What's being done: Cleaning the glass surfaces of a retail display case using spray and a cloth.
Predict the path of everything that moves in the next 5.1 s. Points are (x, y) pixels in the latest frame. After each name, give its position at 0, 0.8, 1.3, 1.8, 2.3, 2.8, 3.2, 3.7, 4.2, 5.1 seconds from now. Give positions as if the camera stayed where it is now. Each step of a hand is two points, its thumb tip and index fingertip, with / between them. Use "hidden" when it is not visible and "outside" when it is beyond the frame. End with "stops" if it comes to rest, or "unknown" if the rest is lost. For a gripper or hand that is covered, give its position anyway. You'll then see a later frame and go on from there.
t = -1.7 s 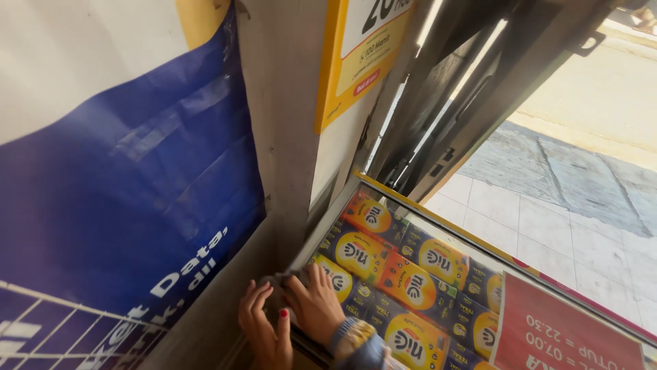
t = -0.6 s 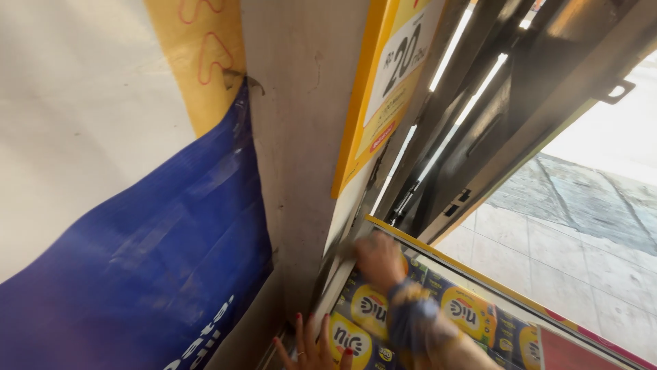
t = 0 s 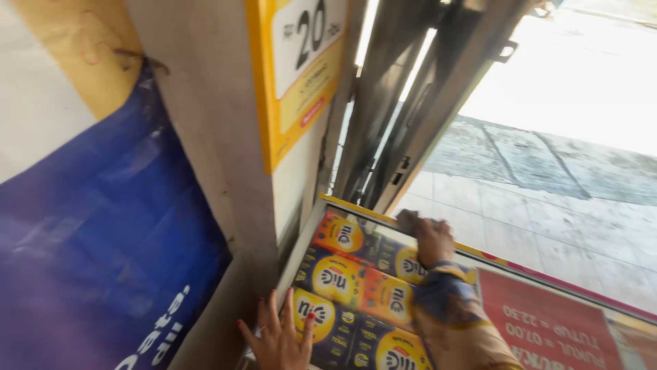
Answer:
grey cleaning cloth: (410, 222) (380, 228) (312, 237) (293, 356) (458, 334) (347, 317) (366, 228) (342, 333) (325, 203) (575, 300)
left hand: (311, 317)/(288, 289) (314, 317)/(290, 292) (302, 317)/(275, 289) outside/(249, 352) (303, 355)/(282, 322) (326, 318)/(295, 294) (332, 314)/(299, 291) (320, 320)/(288, 295) (317, 311)/(284, 292) (377, 333)/(348, 302)
right hand: (417, 231)/(419, 223) (384, 243)/(389, 225) (315, 256)/(319, 237) (318, 365)/(306, 350) (460, 359)/(450, 346) (364, 337)/(353, 322) (369, 244)/(365, 229) (353, 349)/(342, 338) (331, 218)/(328, 207) (571, 306)/(574, 300)

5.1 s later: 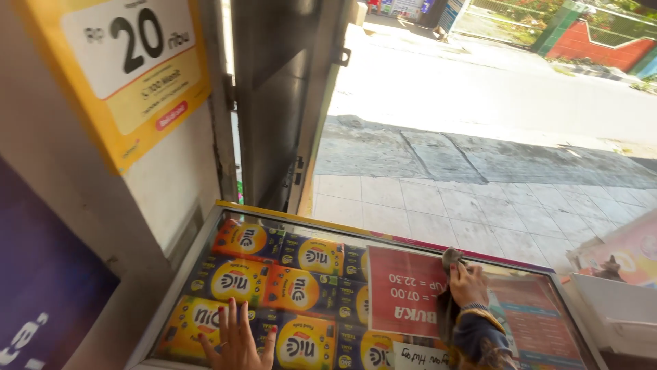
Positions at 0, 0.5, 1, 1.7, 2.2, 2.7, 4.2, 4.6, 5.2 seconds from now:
grey cleaning cloth: (451, 263) (351, 239) outside (306, 263) (284, 249) (245, 296) (200, 337) (335, 359) outside
left hand: (270, 327)/(239, 303) (267, 327)/(237, 305) (267, 327)/(237, 304) (252, 328)/(230, 306) (258, 330)/(227, 312) (233, 350)/(212, 330) (232, 331)/(225, 334) (281, 328)/(280, 317) (474, 360)/(466, 321)
right hand: (448, 268)/(451, 263) (356, 259)/(351, 242) outside (310, 274)/(304, 268) (284, 266)/(276, 259) (258, 313)/(249, 305) (223, 353)/(211, 348) outside outside

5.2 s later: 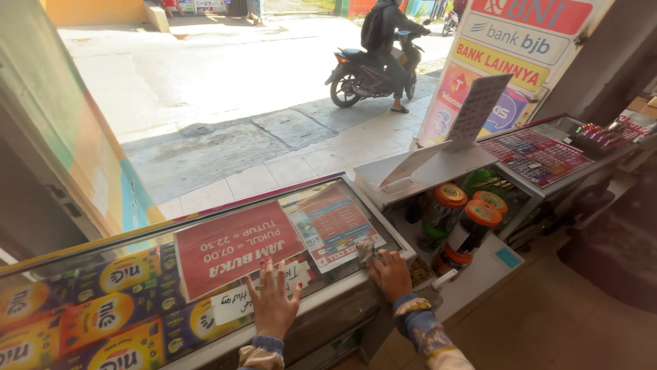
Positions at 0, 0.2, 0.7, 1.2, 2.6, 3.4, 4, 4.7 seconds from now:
grey cleaning cloth: (368, 253) (379, 245) (383, 242) (388, 232) (402, 232) (354, 194) (342, 189) (362, 271)
left hand: (299, 285)/(282, 260) (299, 280)/(276, 260) (302, 278)/(280, 261) (300, 278)/(277, 259) (301, 285)/(274, 267) stops
right hand: (367, 266)/(371, 259) (376, 251)/(380, 250) (379, 250)/(385, 249) (385, 238)/(390, 240) (389, 241)/(403, 234) (357, 205)/(352, 193) (347, 204)/(340, 191) (380, 282)/(366, 270)

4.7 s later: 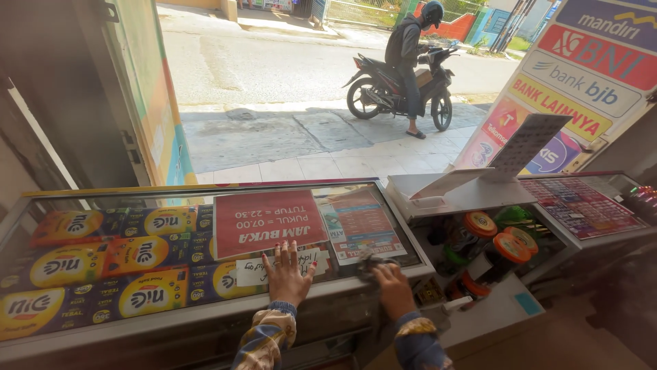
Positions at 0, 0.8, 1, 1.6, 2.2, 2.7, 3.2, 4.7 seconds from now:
grey cleaning cloth: (372, 266) (341, 272) (405, 257) (281, 278) (33, 307) (240, 242) (82, 247) (313, 244)
left hand: (313, 265)/(292, 242) (311, 262)/(289, 242) (311, 259)/(288, 241) (264, 277)/(255, 260) (16, 325)/outside (22, 320)/outside (61, 314)/(33, 298) (190, 287)/(176, 250)
right hand: (387, 280)/(375, 266) (352, 289)/(346, 274) (413, 272)/(410, 260) (267, 298)/(276, 284) (29, 333)/(37, 324) (237, 253)/(244, 244) (92, 277)/(86, 254) (316, 260)/(317, 249)

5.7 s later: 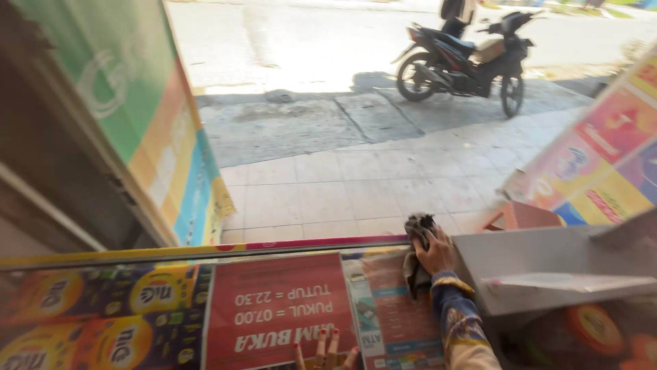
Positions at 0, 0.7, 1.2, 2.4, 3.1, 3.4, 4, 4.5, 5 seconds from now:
grey cleaning cloth: (419, 229) (235, 242) outside (5, 289) outside (6, 322) (73, 296) outside (8, 290)
left hand: (355, 365)/(351, 342) outside/(128, 351) outside outside outside outside outside outside outside
right hand: (420, 237)/(423, 225) (238, 255)/(238, 245) outside (21, 297)/(14, 303) (14, 323)/(3, 320) (40, 337)/(30, 335) (86, 306)/(82, 302) outside (23, 301)/(18, 295)

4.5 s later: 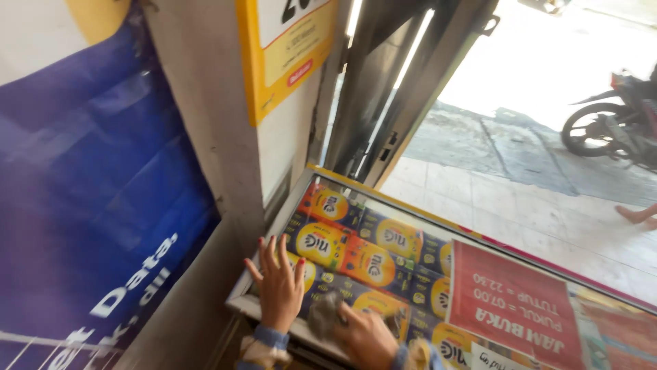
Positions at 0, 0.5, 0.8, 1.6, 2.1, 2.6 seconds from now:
grey cleaning cloth: (325, 313) (325, 178) (349, 189) (339, 207) (476, 263) (373, 255)
left hand: (303, 259)/(283, 236) (306, 260)/(283, 237) (298, 261)/(273, 238) (322, 269)/(316, 268) (316, 273)/(314, 266) (296, 292)/(291, 288)
right hand: (344, 343)/(327, 333) (331, 190)/(328, 184) (353, 204)/(351, 199) (337, 224)/(337, 222) (472, 279)/(471, 283) (369, 276)/(370, 265)

